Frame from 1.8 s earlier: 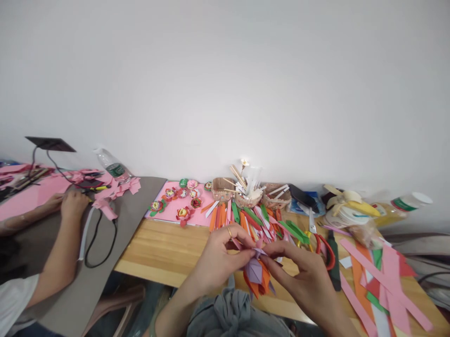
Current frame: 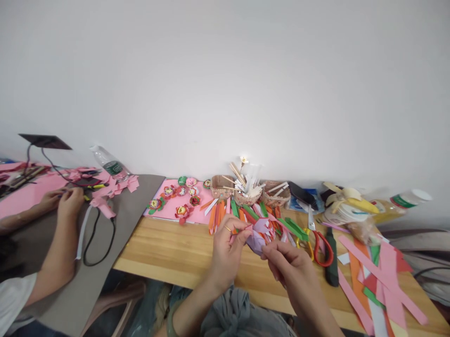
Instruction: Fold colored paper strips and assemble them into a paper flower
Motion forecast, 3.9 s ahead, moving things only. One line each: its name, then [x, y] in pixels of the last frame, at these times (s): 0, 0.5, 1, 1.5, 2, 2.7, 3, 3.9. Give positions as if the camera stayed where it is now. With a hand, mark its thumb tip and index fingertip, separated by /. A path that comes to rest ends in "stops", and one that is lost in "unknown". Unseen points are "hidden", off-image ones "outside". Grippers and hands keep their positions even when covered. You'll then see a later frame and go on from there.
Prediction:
purple, orange and pink paper flower: [260, 236] [258, 236] [253, 237] [258, 247] [262, 248] [262, 248] [260, 247] [255, 269]
left hand: [247, 228]/[250, 233] [246, 226]/[246, 231] [242, 220]/[241, 226] [249, 234]/[253, 227] [254, 239]/[262, 233] [254, 244]/[259, 240] [253, 244]/[256, 242] [262, 253]/[253, 251]
right hand: [260, 245]/[262, 263] [260, 247]/[265, 266] [285, 227]/[278, 226] [265, 236]/[260, 229] [268, 239]/[261, 234] [269, 243]/[263, 236] [268, 242]/[265, 245] [261, 256]/[259, 259]

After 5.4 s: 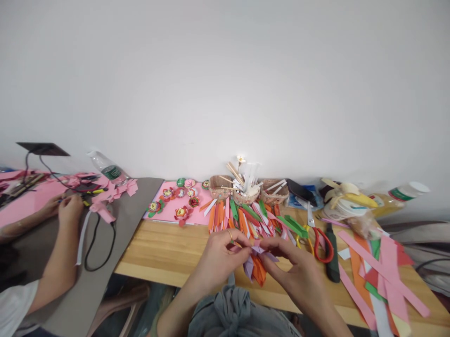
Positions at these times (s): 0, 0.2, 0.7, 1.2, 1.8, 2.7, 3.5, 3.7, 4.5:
purple, orange and pink paper flower: [257, 264] [256, 265] [254, 256] [255, 240] [253, 241] [250, 238] [252, 253] stops
left hand: [250, 250]/[251, 252] [250, 251]/[252, 254] [247, 230]/[256, 236] [251, 234]/[253, 237] [246, 227]/[246, 233] [241, 222]/[243, 227] [248, 243]/[249, 239] [248, 243]/[249, 242] [250, 246]/[249, 247]
right hand: [263, 251]/[258, 250] [262, 250]/[257, 253] [262, 244]/[255, 245] [258, 240]/[258, 257] [258, 245]/[261, 260] [280, 236]/[278, 244] [261, 248]/[252, 239] [262, 249]/[251, 239] [263, 251]/[251, 243]

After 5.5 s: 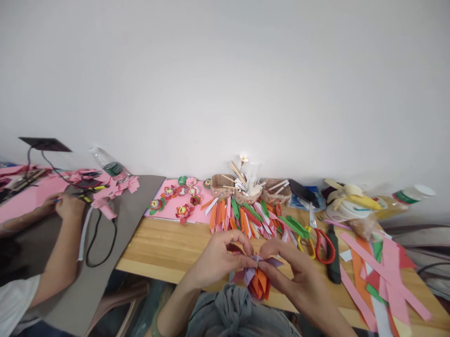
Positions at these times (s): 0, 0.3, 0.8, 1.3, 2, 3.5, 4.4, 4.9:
purple, orange and pink paper flower: [257, 279] [257, 282] [260, 291] [259, 285] [260, 270] [260, 243] [260, 245] [255, 241]
left hand: [262, 264]/[248, 257] [261, 263]/[250, 255] [262, 265]/[258, 266] [258, 264]/[257, 263] [255, 253]/[250, 258] [250, 248]/[259, 264] [251, 237]/[256, 242] [244, 229]/[248, 240]
right hand: [259, 259]/[261, 264] [258, 259]/[258, 266] [266, 263]/[263, 274] [268, 261]/[264, 267] [266, 256]/[260, 261] [264, 249]/[267, 261] [265, 248]/[269, 264] [264, 247]/[265, 263]

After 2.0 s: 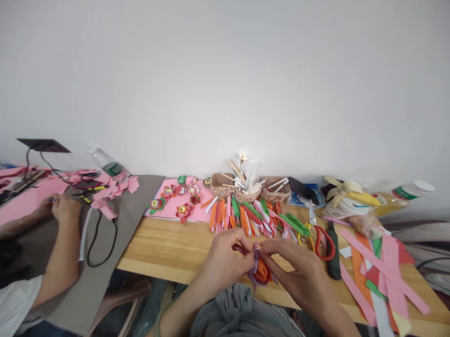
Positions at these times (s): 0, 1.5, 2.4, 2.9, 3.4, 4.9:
purple, orange and pink paper flower: [260, 268] [259, 241] [260, 243] [255, 239] [253, 239] [264, 254]
left hand: [254, 251]/[250, 256] [250, 245]/[259, 262] [250, 234]/[256, 240] [244, 227]/[247, 238] [243, 222]/[243, 232] [262, 249]/[260, 242]
right hand: [265, 254]/[260, 259] [264, 246]/[267, 259] [265, 245]/[269, 261] [263, 245]/[265, 260] [263, 246]/[264, 259] [270, 246]/[264, 239]

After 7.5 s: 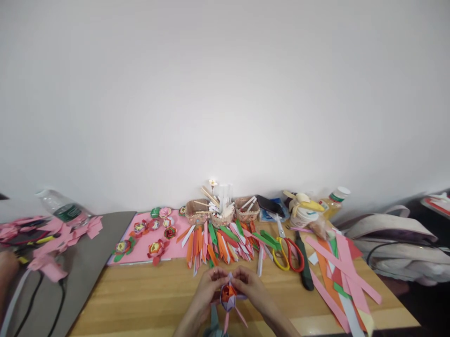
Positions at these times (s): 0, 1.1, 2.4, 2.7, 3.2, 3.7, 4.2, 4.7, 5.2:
purple, orange and pink paper flower: [229, 295] [228, 289] [222, 270] [223, 267] [223, 264] [220, 261] [216, 255] [216, 261] [213, 264]
left hand: [232, 277]/[227, 278] [233, 270]/[229, 270] [208, 248]/[223, 246] [224, 268]/[230, 256] [230, 269]/[226, 252] [225, 264]/[219, 250] [211, 254]/[214, 243] [207, 247]/[218, 247] [209, 246]/[212, 247]
right hand: [228, 276]/[231, 282] [229, 272]/[233, 279] [235, 260]/[232, 264] [234, 258]/[231, 256] [229, 255]/[236, 273] [226, 259]/[237, 276] [229, 263]/[235, 279] [214, 270]/[211, 248] [213, 274]/[209, 253]

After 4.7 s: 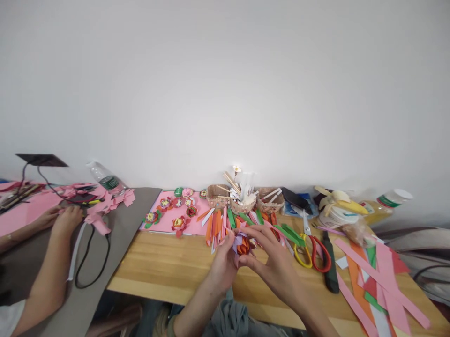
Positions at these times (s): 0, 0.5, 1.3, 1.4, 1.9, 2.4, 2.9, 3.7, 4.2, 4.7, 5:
purple, orange and pink paper flower: [243, 245] [239, 248] [245, 242] [245, 243] [247, 246] [243, 240] [250, 255] [255, 258] [254, 261] [256, 276] [251, 277]
left hand: [235, 231]/[243, 233] [236, 231]/[237, 232] [242, 234]/[240, 234] [241, 236]/[240, 236] [242, 239]/[242, 243] [235, 232]/[234, 236] [244, 236]/[240, 240] [249, 252]/[249, 251] [251, 254]/[249, 257] [256, 258]/[249, 257] [251, 255]/[250, 257]
right hand: [240, 254]/[238, 232] [238, 257]/[236, 237] [253, 248]/[250, 244] [249, 246]/[251, 256] [251, 247]/[252, 261] [253, 249]/[255, 264] [252, 238]/[247, 240] [259, 250]/[256, 241] [260, 253]/[257, 253] [255, 253]/[256, 261] [257, 258]/[252, 259]

